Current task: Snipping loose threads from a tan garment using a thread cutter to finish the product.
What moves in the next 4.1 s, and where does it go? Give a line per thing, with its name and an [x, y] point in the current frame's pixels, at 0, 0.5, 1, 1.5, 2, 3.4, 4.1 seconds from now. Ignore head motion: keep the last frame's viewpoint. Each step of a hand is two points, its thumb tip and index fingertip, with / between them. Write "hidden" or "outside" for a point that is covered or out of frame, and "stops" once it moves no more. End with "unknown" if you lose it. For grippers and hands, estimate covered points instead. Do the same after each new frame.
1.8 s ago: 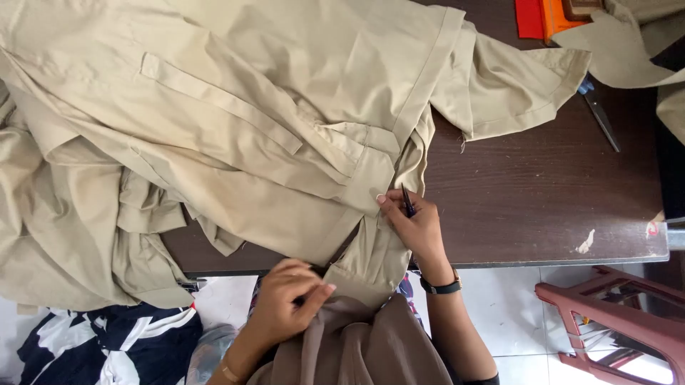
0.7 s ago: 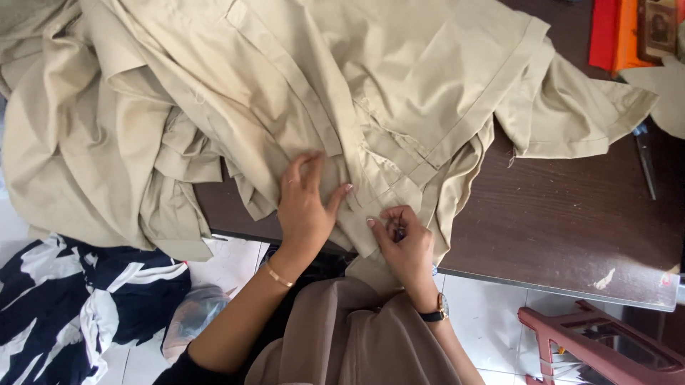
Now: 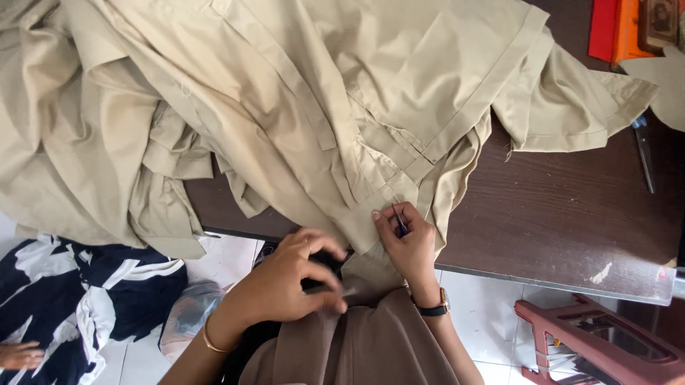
small blue thread cutter: [400, 222] [402, 223] [401, 222] [394, 217] [379, 207] stops
tan long-sleeved shirt: [321, 91] [324, 92] [323, 91] [322, 85] [318, 77] [319, 77] [324, 77]
left hand: [346, 307]/[338, 297] [373, 193]/[366, 192] [354, 185]/[351, 193] [370, 188]/[364, 190] [378, 191]/[370, 196] [381, 189]/[379, 191] [377, 195]/[374, 200]

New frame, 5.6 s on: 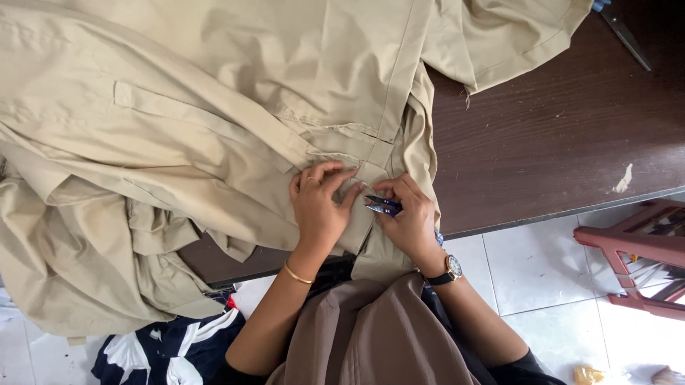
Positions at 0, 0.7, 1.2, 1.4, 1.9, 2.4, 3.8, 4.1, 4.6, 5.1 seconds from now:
small blue thread cutter: [383, 204] [373, 191] [358, 187] [368, 186] [383, 193] [381, 194] [363, 211] [358, 212] [398, 198] [404, 222]
left hand: [363, 183]/[354, 174] [344, 181]/[341, 185] [346, 184]/[340, 190] [341, 185]/[337, 191] [329, 264]/[317, 284] [353, 198]/[347, 190] [339, 197]/[338, 199] [331, 199]/[331, 201] [334, 243]/[329, 256] [377, 226]/[372, 202]
right hand: [367, 200]/[375, 189] [365, 199]/[375, 186] [357, 195]/[371, 187] [363, 191]/[375, 183] [364, 200]/[386, 210] [369, 197]/[368, 194] [356, 219]/[371, 209] [353, 218]/[368, 212] [379, 205]/[393, 195] [379, 227]/[380, 226]

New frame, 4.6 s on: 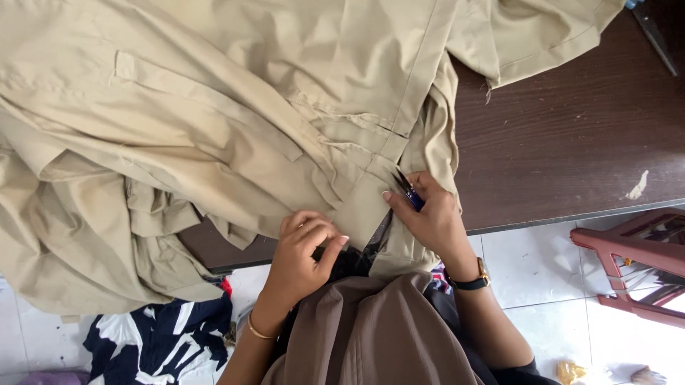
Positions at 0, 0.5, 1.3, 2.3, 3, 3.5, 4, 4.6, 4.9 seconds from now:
small blue thread cutter: [410, 191] [416, 217] [408, 216] [397, 219] [404, 214] [406, 212] [405, 213] [400, 214] [390, 214]
tan long-sleeved shirt: [246, 102] [247, 101] [250, 113] stops
left hand: [343, 235]/[337, 248] [389, 220]/[386, 195] [360, 209]/[359, 182] [369, 235]/[362, 185] [341, 225]/[338, 218] [288, 227]/[299, 251] [336, 226]/[336, 223] [326, 227]/[329, 228] [319, 228]/[322, 226]
right hand: [390, 197]/[405, 188] [389, 220]/[391, 220] [380, 221]/[386, 208] [370, 220]/[375, 216] [378, 207]/[384, 215] [382, 205]/[387, 214] [379, 204]/[384, 212] [379, 207]/[384, 213] [371, 214]/[396, 185]

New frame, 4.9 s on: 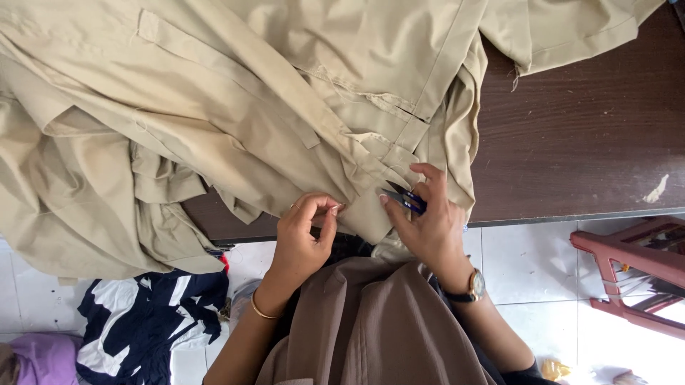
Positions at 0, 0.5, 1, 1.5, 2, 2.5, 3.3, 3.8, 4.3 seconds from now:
small blue thread cutter: [407, 199] [388, 211] [374, 217] [405, 200] [420, 198] [431, 186] [424, 171] [433, 170] [434, 175]
left hand: [332, 209]/[335, 207] [347, 203]/[349, 202] [349, 207]/[347, 209] [325, 212]/[329, 211] [332, 206]/[334, 214] [350, 246]/[344, 208] [389, 224]/[378, 215] [387, 271]/[396, 280] [365, 198]/[363, 188]
right hand: [386, 198]/[415, 170] [376, 217]/[387, 210] [370, 220]/[384, 215] [392, 203]/[398, 198] [400, 196]/[411, 204] [414, 185]/[412, 197] [418, 156]/[404, 178] [423, 155]/[411, 172] [422, 164]/[412, 182]

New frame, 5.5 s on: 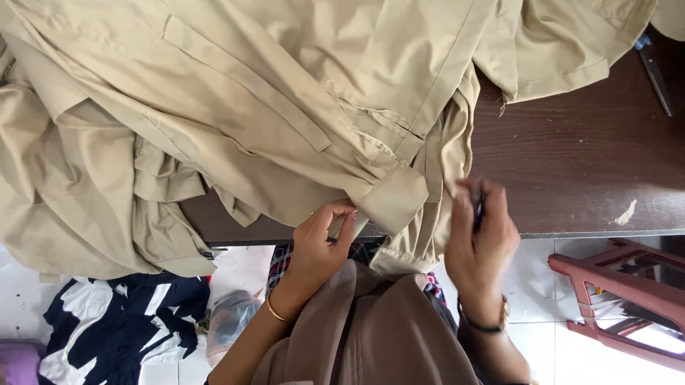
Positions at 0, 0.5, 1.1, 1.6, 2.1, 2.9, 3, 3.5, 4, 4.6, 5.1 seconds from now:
small blue thread cutter: [478, 203] [386, 207] [385, 204] [383, 199] [384, 201] [386, 199] [388, 195] [405, 181] [441, 202] [417, 197] [424, 191]
left hand: [356, 212]/[354, 212] [364, 205]/[362, 205] [365, 207]/[364, 207] [366, 205]/[364, 204] [366, 206]/[364, 204] [368, 205]/[366, 206] [369, 206]/[367, 206] [380, 242]/[382, 242] [332, 287]/[324, 302] [385, 192]/[368, 177] [345, 177]/[349, 180]
right hand: [462, 197]/[459, 184] [379, 212]/[394, 209] [383, 208]/[397, 209] [385, 205]/[395, 205] [387, 208]/[397, 206] [388, 204]/[396, 209] [389, 202]/[399, 203] [397, 184]/[405, 187] [415, 205]/[415, 196] [407, 197]/[405, 224] [411, 188]/[410, 206]

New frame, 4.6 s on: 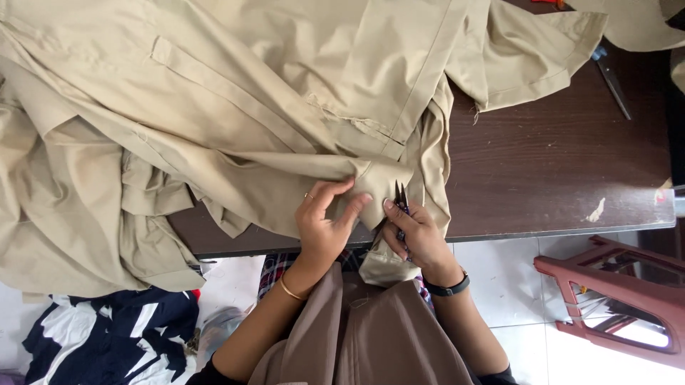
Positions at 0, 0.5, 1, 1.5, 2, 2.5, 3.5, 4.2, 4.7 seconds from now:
small blue thread cutter: [401, 201] [408, 196] [417, 192] [420, 204] [411, 208] [406, 213] [402, 221] [414, 215] [408, 215]
left hand: [370, 197]/[353, 183] [332, 183]/[335, 186] [314, 302]/[299, 304] [361, 220]/[358, 196] [369, 207]/[371, 212] [362, 214]/[364, 207] [371, 209]/[371, 213] [346, 212]/[355, 216] [344, 203]/[336, 187]
right hand: [392, 202]/[391, 228] [395, 193]/[395, 211] [402, 187]/[403, 212] [399, 198]/[395, 213] [388, 206]/[383, 215] [388, 211]/[380, 226] [377, 213]/[376, 226] [391, 208]/[387, 220] [388, 208]/[386, 217]

